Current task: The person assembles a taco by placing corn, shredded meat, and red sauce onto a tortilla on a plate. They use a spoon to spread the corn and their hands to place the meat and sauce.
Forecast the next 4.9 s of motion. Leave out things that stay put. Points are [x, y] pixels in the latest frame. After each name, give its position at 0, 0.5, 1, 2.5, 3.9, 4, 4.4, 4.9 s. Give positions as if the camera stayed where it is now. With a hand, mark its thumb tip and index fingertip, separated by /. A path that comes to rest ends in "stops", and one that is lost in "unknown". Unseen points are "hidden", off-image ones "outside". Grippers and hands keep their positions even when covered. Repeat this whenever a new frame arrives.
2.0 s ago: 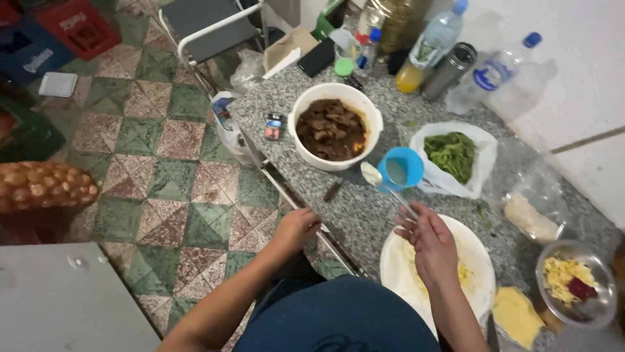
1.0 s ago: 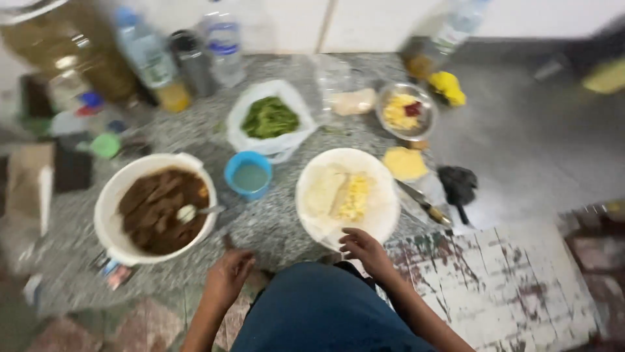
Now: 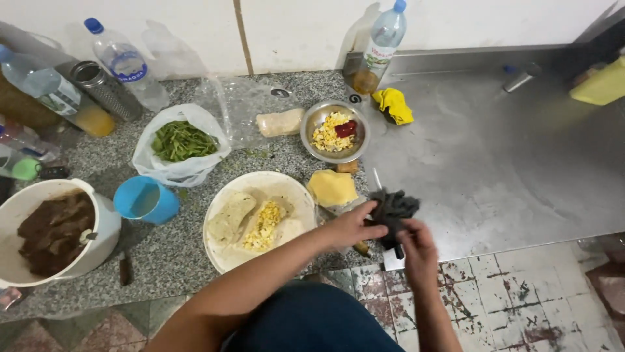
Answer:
dark gray cloth: [393, 213] [392, 245] [417, 204] [413, 189] stops
slice of brown meat: hidden hidden hidden hidden [245, 223] [261, 219] [270, 210] [276, 214]
left hand: [389, 232]/[387, 212] [389, 246]/[393, 241] [323, 233]/[328, 220] [47, 221]/[50, 223] [244, 224]/[241, 219] [260, 222]/[257, 217] [261, 213]/[263, 201] [266, 219]/[271, 211]
right hand: [401, 236]/[399, 225] [394, 243]/[401, 235] [414, 204]/[432, 190] [269, 292]/[266, 276] [250, 231]/[257, 221] [263, 226]/[270, 216] [279, 214]/[278, 202] [285, 212]/[282, 202]

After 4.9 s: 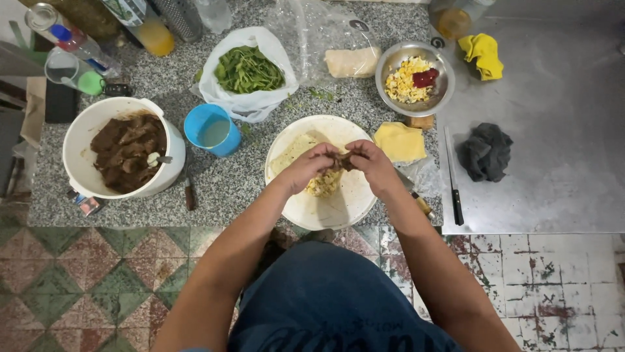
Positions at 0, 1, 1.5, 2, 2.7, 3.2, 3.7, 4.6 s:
left hand: [334, 163]/[339, 155] [323, 153]/[330, 152] [327, 155]/[330, 154] [289, 178]/[295, 169] [105, 166]/[100, 162] [109, 160]/[109, 156] [69, 135]/[73, 133] [332, 165]/[331, 173]
right hand: [351, 158]/[348, 147] [352, 170]/[354, 162] [349, 173]/[351, 165] [353, 180]/[358, 171] [275, 200]/[274, 189] [277, 213]/[278, 202] [284, 214]/[284, 206] [369, 249]/[371, 238]

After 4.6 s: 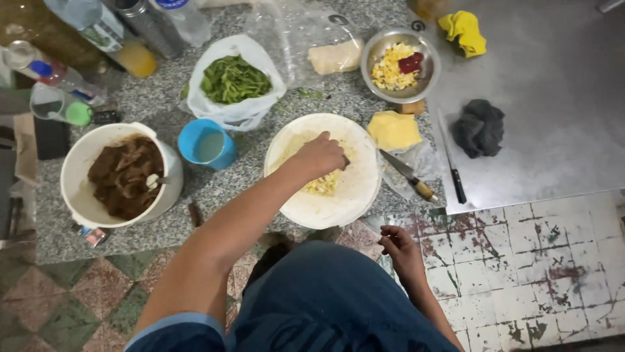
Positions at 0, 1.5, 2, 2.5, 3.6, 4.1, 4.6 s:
slice of brown meat: hidden hidden hidden hidden [321, 187] [334, 171] [332, 169]
left hand: [335, 162]/[335, 169] [145, 184]/[146, 187] [108, 173]/[115, 182] [120, 176]/[117, 182] [313, 190]/[319, 185] [322, 169]/[323, 166] [323, 163]/[322, 155]
right hand: [383, 239]/[382, 228] [332, 210]/[330, 203] [289, 217]/[288, 207] [281, 223]/[281, 213] [325, 186]/[328, 182] [344, 169]/[348, 166] [345, 169]/[348, 165]

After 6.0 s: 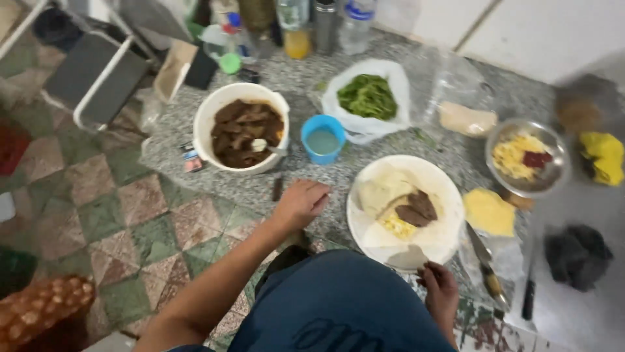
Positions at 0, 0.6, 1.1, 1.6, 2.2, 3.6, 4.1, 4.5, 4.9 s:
slice of brown meat: hidden hidden hidden [232, 116] [390, 217] [394, 223] stops
left hand: [327, 199]/[330, 192] [234, 120]/[233, 123] [244, 120]/[235, 118] [234, 111]/[223, 121] [386, 217]/[375, 218] [390, 210]/[391, 211] [365, 221]/[375, 217] [309, 211]/[319, 205] [225, 135]/[225, 127]
right hand: [427, 269]/[427, 265] [383, 254]/[386, 247] [370, 261]/[372, 254] [357, 238]/[359, 234] [384, 218]/[396, 209] [399, 239]/[400, 229] [406, 255]/[408, 239] [393, 251]/[392, 236] [379, 251]/[381, 237]

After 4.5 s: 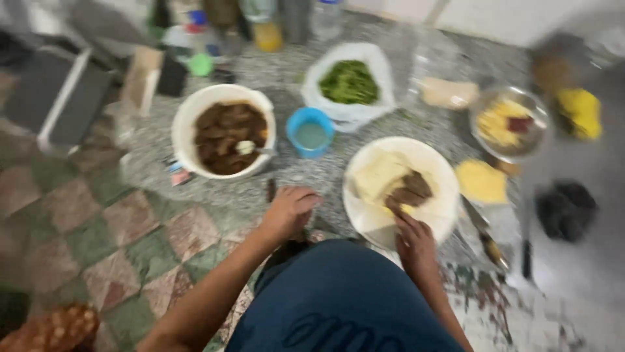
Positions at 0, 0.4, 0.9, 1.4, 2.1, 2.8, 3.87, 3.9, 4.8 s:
slice of brown meat: hidden hidden hidden hidden [218, 110] [416, 198] [406, 202] stops
left hand: [311, 208]/[320, 200] [213, 142]/[211, 134] [241, 123]/[247, 116] [234, 130]/[243, 123] [212, 102]/[207, 104] [404, 204]/[407, 201] [396, 199]/[397, 196] [395, 199]/[397, 196] [401, 205]/[416, 197]
right hand: [398, 234]/[396, 220] [384, 236]/[385, 222] [376, 243]/[380, 228] [370, 244]/[372, 230] [367, 239]/[367, 227] [419, 217]/[432, 198] [419, 217]/[420, 213] [420, 216]/[421, 212] [421, 223]/[419, 203]

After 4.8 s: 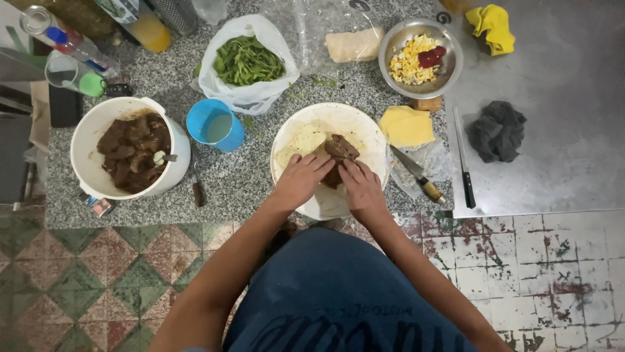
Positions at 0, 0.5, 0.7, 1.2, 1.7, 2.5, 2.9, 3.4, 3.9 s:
slice of brown meat: hidden hidden hidden hidden hidden hidden hidden [91, 155] [114, 154]
left hand: [320, 175]/[333, 163] [331, 153]/[335, 149] [338, 148]/[345, 142] [332, 142]/[338, 140] [269, 180]/[278, 169] [132, 158]/[121, 164] [121, 154]/[118, 152] [88, 158]/[99, 152] [104, 159]/[112, 150]
right hand: [348, 187]/[340, 168] [350, 184]/[340, 165] [350, 183]/[340, 165] [352, 182]/[340, 162] [354, 181]/[341, 160] [319, 222]/[318, 205] [308, 230]/[303, 215] [269, 203]/[264, 189] [119, 163]/[111, 142]

